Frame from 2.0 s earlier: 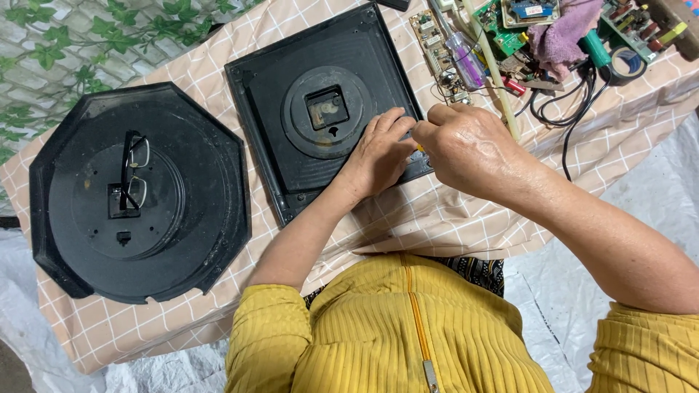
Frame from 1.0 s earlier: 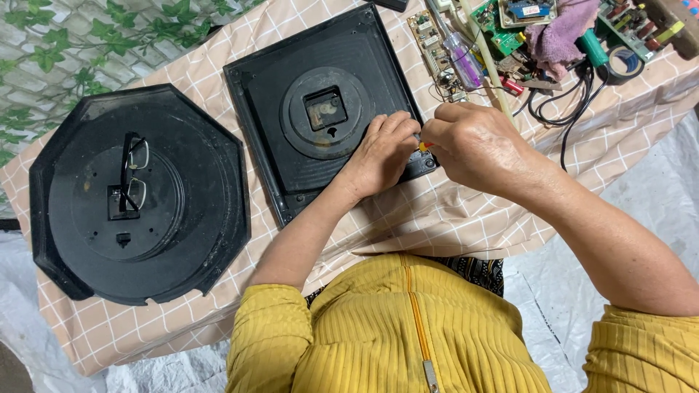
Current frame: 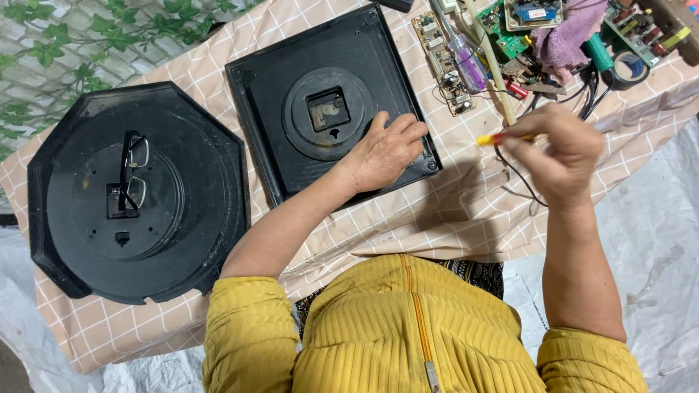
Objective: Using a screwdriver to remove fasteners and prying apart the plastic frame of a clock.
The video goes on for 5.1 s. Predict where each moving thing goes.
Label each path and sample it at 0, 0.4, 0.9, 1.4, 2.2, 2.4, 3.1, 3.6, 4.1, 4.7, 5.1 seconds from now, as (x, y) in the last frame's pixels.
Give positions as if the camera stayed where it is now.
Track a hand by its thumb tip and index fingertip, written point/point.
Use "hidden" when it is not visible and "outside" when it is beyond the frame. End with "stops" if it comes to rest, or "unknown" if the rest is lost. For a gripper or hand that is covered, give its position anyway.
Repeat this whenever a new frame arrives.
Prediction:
yellow and red screwdriver: (488, 140) (490, 105) (447, 111) (443, 113) stops
left hand: (403, 146)/(404, 155) (406, 150)/(408, 154) (413, 151)/(414, 146) (410, 150)/(413, 140) (410, 151)/(413, 142) (410, 153)/(411, 144) (410, 154)/(409, 158) (405, 155)/(418, 153) (411, 155)/(415, 150) stops
right hand: (505, 134)/(507, 134) (501, 109)/(511, 106) (447, 120)/(458, 118) (442, 120)/(455, 120) stops

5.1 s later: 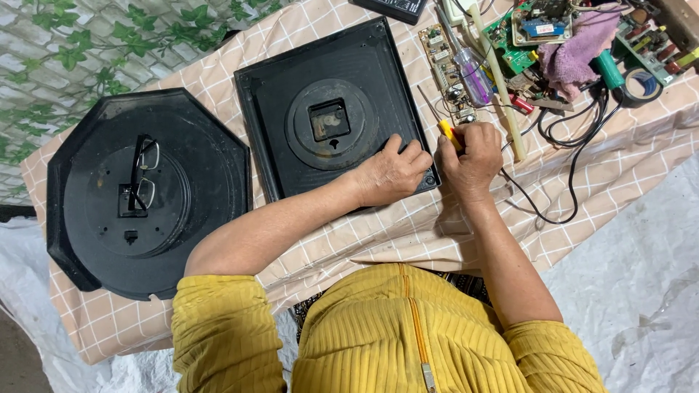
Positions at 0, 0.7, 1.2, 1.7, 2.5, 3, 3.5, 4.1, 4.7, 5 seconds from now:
left hand: (414, 170)/(417, 165) (412, 169)/(416, 164) (412, 172)/(415, 170) (415, 169)/(417, 164) (420, 169)/(415, 172) (418, 169)/(410, 171) (415, 173)/(404, 175) (418, 126)/(414, 133) (316, 144)/(318, 151) (251, 168)/(247, 173)

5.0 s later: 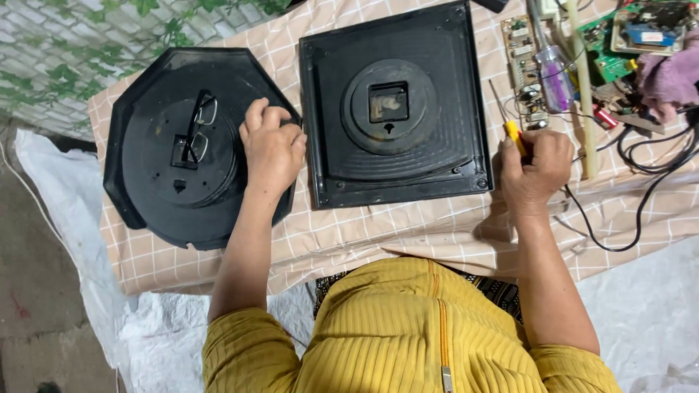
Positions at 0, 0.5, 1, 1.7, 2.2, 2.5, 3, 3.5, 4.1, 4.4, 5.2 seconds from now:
square black plastic clock frame: (390, 105) (390, 105) (390, 105) (390, 105) (390, 105) (390, 105) (391, 109) (398, 99) (408, 71) (381, 58) (379, 61)
yellow and red screwdriver: (511, 130) (511, 128) (513, 129) (515, 131) (523, 131) (520, 130) (522, 133) (522, 133) (524, 134) (525, 134) (576, 131)
left hand: (303, 137)/(299, 141) (297, 142)/(295, 148) (313, 310)/(373, 277) (335, 126)/(363, 107) (496, 242)/(529, 170) (474, 203)/(499, 123) (309, 161)/(299, 138) (308, 140)/(296, 123) (333, 139)/(330, 112) (328, 151)/(315, 120) (354, 169)/(330, 134)
right hand: (508, 138)/(523, 140) (511, 139)/(524, 139) (508, 137)/(526, 138) (513, 140)/(527, 138) (522, 142)/(532, 137) (521, 143)/(531, 139) (485, 181)/(498, 172) (506, 170)/(509, 158) (541, 137)/(541, 114) (520, 153)/(535, 137) (576, 143)/(583, 144)

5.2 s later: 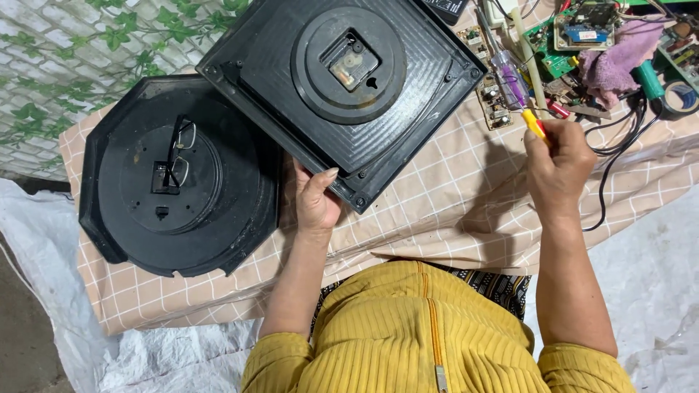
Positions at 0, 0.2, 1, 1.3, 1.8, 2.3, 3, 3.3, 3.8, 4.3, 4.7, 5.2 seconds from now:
square black plastic clock frame: (347, 72) (356, 70) (371, 74) (372, 75) (372, 75) (368, 95) (370, 111) (372, 111) (375, 112) (375, 112) (373, 114) (379, 112)
yellow and red screwdriver: (531, 119) (541, 133) (448, 176) (434, 167) (430, 165) (412, 166) hidden hidden hidden hidden hidden hidden
left hand: (334, 173)/(308, 142) (342, 171)/(316, 140) (370, 181)/(339, 148) (373, 181)/(340, 148) (375, 182)/(338, 148) (382, 181)/(359, 157) (381, 208)/(388, 210) (375, 214)/(377, 219) (424, 194)/(428, 177) (431, 197)/(422, 194) (427, 198)/(422, 197) (429, 199)/(428, 196)
right hand: (532, 130)/(538, 130) (545, 129)/(558, 126) (451, 181)/(452, 167) (442, 170)/(437, 156) (432, 166)/(428, 152) (410, 163)/(411, 152) (412, 186)/(410, 185) (424, 193)/(421, 197) (424, 190)/(428, 205) (422, 196)/(431, 196) (423, 195)/(435, 199) (432, 197)/(435, 202)

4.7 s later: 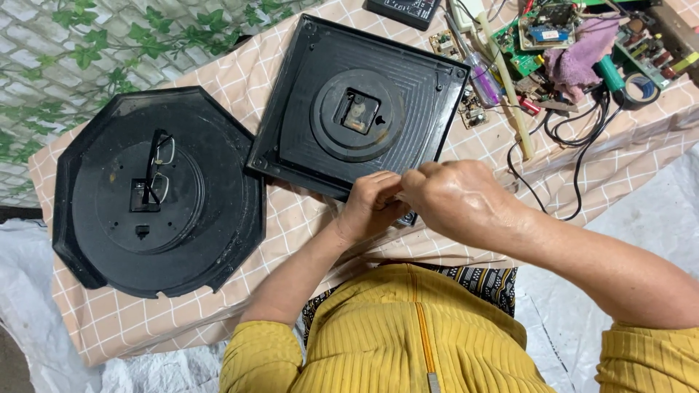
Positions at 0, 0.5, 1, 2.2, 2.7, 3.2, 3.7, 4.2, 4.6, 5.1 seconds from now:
right hand: (410, 196)/(423, 200) (419, 198)/(422, 202) (419, 201)/(425, 200) (407, 195)/(405, 197) (408, 196)/(404, 191) (411, 192)/(398, 188) (406, 192)/(406, 181) (407, 188)/(418, 183) (405, 191)/(414, 179) (412, 184)/(417, 185)

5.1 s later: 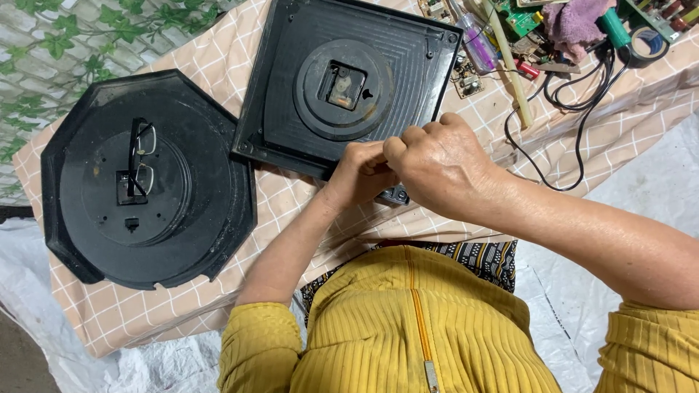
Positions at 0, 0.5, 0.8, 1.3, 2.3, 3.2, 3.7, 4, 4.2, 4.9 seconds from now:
left hand: (400, 171)/(402, 167) (401, 170)/(400, 169) (395, 171)/(395, 171) (400, 170)/(400, 168) (388, 168)/(391, 161) (390, 168)/(395, 160) (393, 175)/(394, 158) (389, 174)/(386, 163) (396, 180)/(392, 163) (404, 175)/(401, 164)
right hand: (403, 161)/(408, 160) (400, 160)/(409, 159) (397, 172)/(395, 162) (393, 172)/(397, 155) (409, 174)/(397, 175) (402, 171)/(395, 170) (403, 166)/(396, 158) (402, 169)/(392, 172) (401, 174)/(391, 178) (399, 165)/(396, 164)

